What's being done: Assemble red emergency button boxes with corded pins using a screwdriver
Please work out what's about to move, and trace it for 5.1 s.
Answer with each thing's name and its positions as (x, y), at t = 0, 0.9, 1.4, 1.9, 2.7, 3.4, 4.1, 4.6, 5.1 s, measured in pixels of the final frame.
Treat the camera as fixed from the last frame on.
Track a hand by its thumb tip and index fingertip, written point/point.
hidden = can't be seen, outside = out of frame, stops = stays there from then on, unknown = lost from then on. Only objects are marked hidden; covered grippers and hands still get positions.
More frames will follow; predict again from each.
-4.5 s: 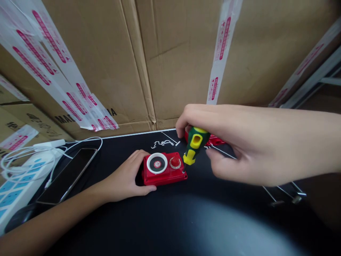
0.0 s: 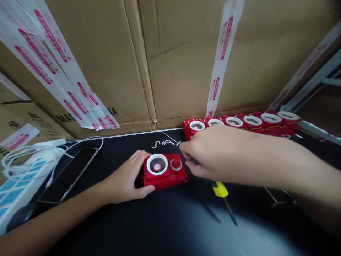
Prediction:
green and yellow screwdriver: (220, 191) (208, 163) (204, 156) (203, 174) (196, 177) (202, 179) (200, 176) stops
red button box cover: (166, 168) (167, 170) (166, 171) (168, 169) (159, 150) (181, 228) (178, 225) stops
red button box base: (166, 183) (167, 183) (165, 185) (163, 187) (154, 166) stops
white plastic ring: (157, 164) (157, 166) (157, 168) (158, 167) (147, 149) (169, 225) (165, 223) stops
black push button with red label: (157, 167) (157, 167) (157, 169) (157, 168) (153, 155) stops
clear round disc: (157, 165) (157, 166) (157, 168) (159, 166) (156, 159) (153, 153) (153, 152) (151, 155) (132, 140)
left hand: (154, 187)/(156, 163) (153, 191)/(156, 161) (151, 192)/(156, 162) (154, 191)/(156, 165) (150, 169)/(150, 148) (155, 252)/(169, 202) (148, 159)/(154, 151) (152, 164)/(150, 156) (131, 142)/(133, 141)
right hand: (192, 158)/(200, 163) (193, 149)/(193, 151) (188, 141)/(191, 144) (198, 152)/(202, 160) (196, 184)/(200, 174) (204, 187)/(210, 175) (202, 182)/(210, 175) stops

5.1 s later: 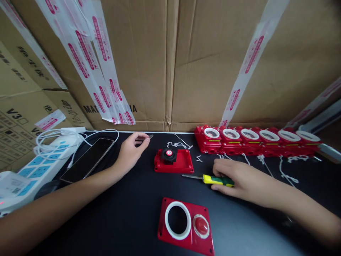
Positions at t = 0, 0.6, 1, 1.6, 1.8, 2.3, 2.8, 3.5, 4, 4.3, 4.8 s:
green and yellow screwdriver: (211, 180) (212, 180) (212, 180) (212, 179) (212, 180) (211, 182) (213, 183) (217, 188) (224, 186) stops
red button box cover: (188, 225) (188, 225) (188, 225) (188, 225) (188, 225) (188, 225) (188, 226) (193, 220) (196, 216) (197, 217) (199, 221)
red button box base: (174, 162) (174, 162) (171, 160) (168, 160) (169, 160) (174, 168) (174, 164) stops
white plastic ring: (177, 220) (177, 220) (177, 220) (177, 220) (177, 220) (177, 220) (178, 221) (184, 211) (186, 208) (186, 209) (190, 214)
black push button with red label: (169, 154) (169, 154) (163, 149) (151, 144) stops
left hand: (148, 138)/(149, 139) (163, 156)/(170, 143) (161, 152)/(169, 152) (148, 144)/(157, 143) (157, 156)/(163, 147) (168, 178)/(173, 159) outside/(189, 212) (183, 245)/(190, 198) (189, 238)/(186, 197) (189, 241)/(187, 198) (189, 243)/(189, 200)
right hand: (212, 187)/(220, 182) (213, 186)/(221, 182) (214, 187)/(221, 183) (214, 186)/(220, 183) (216, 186)/(221, 184) (221, 188)/(221, 183) (219, 189)/(219, 183) (220, 190)/(220, 185) (203, 212)/(195, 203) (202, 208)/(197, 206) (185, 235)/(197, 208)

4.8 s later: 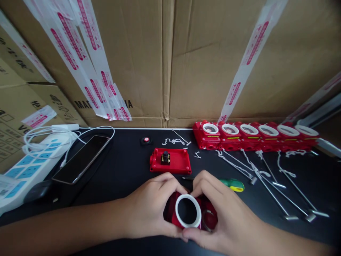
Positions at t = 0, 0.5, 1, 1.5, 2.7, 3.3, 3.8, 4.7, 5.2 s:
white plastic ring: (188, 211) (188, 212) (189, 210) (187, 208) (188, 210) (187, 208) (189, 207) (192, 208) (194, 205)
left hand: (187, 241)/(187, 198) (187, 242)/(181, 192) (185, 237)/(180, 191) (188, 238)/(179, 184) (185, 235)/(185, 184) (185, 235)/(187, 185) (185, 235)/(185, 190) (183, 234)/(186, 195) (183, 233)/(187, 194)
right hand: (183, 233)/(195, 205) (186, 228)/(195, 206) (188, 235)/(183, 202) (196, 222)/(178, 189) (189, 235)/(179, 191) (194, 221)/(182, 187) (197, 218)/(184, 193) (205, 224)/(189, 201) (198, 222)/(189, 195)

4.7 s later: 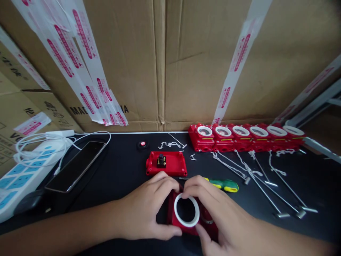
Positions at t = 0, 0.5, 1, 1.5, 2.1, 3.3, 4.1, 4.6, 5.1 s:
red button box cover: (196, 215) (195, 215) (189, 202) (187, 200) (188, 200) (180, 205) (167, 198) (160, 186) (145, 182)
red button box base: (167, 164) (167, 164) (167, 164) (167, 164) (167, 164) (167, 164) (127, 162) (118, 150) (117, 144)
white plastic ring: (186, 210) (188, 207) (188, 150) (183, 154) (192, 157) stops
left hand: (180, 238)/(182, 198) (179, 237)/(183, 196) (171, 219)/(173, 185) (168, 216)/(173, 185) (166, 214)/(173, 185) (169, 215)/(173, 194) (125, 190)/(121, 175) (107, 159)/(108, 158) (116, 169)/(124, 161)
right hand: (200, 226)/(184, 203) (193, 224)/(183, 198) (190, 155)/(185, 151) (182, 158)/(184, 157) (196, 163)/(193, 149) (189, 211)/(193, 206) (186, 225)/(174, 203) (172, 213)/(168, 191) (155, 201)/(149, 190)

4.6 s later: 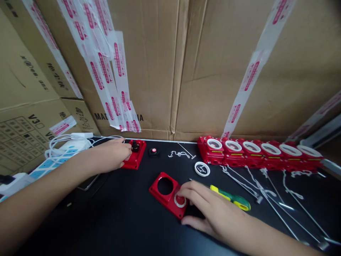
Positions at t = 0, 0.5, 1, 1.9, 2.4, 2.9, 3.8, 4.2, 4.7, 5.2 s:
red button box cover: (170, 194) (157, 188) (152, 180) (134, 142) (133, 148) stops
black push button with red label: (154, 151) (154, 151) (154, 151) (154, 151) (154, 151) (154, 151) (153, 151) (152, 161) stops
left hand: (122, 162)/(124, 162) (132, 172)/(138, 166) (120, 165)/(121, 161) (133, 151)/(133, 143) (131, 152)/(132, 147) (155, 170)/(158, 168) (157, 168)/(159, 156) (155, 176)/(156, 171) (155, 180)/(154, 172) (163, 196)/(167, 194)
right hand: (182, 223)/(179, 200) (166, 209)/(160, 197) (159, 199)/(151, 180) (156, 232)/(158, 230) (157, 231)/(158, 227) (156, 232)/(157, 226) (156, 234)/(156, 226) (156, 234)/(156, 226) (177, 157)/(176, 149) (172, 152)/(171, 146)

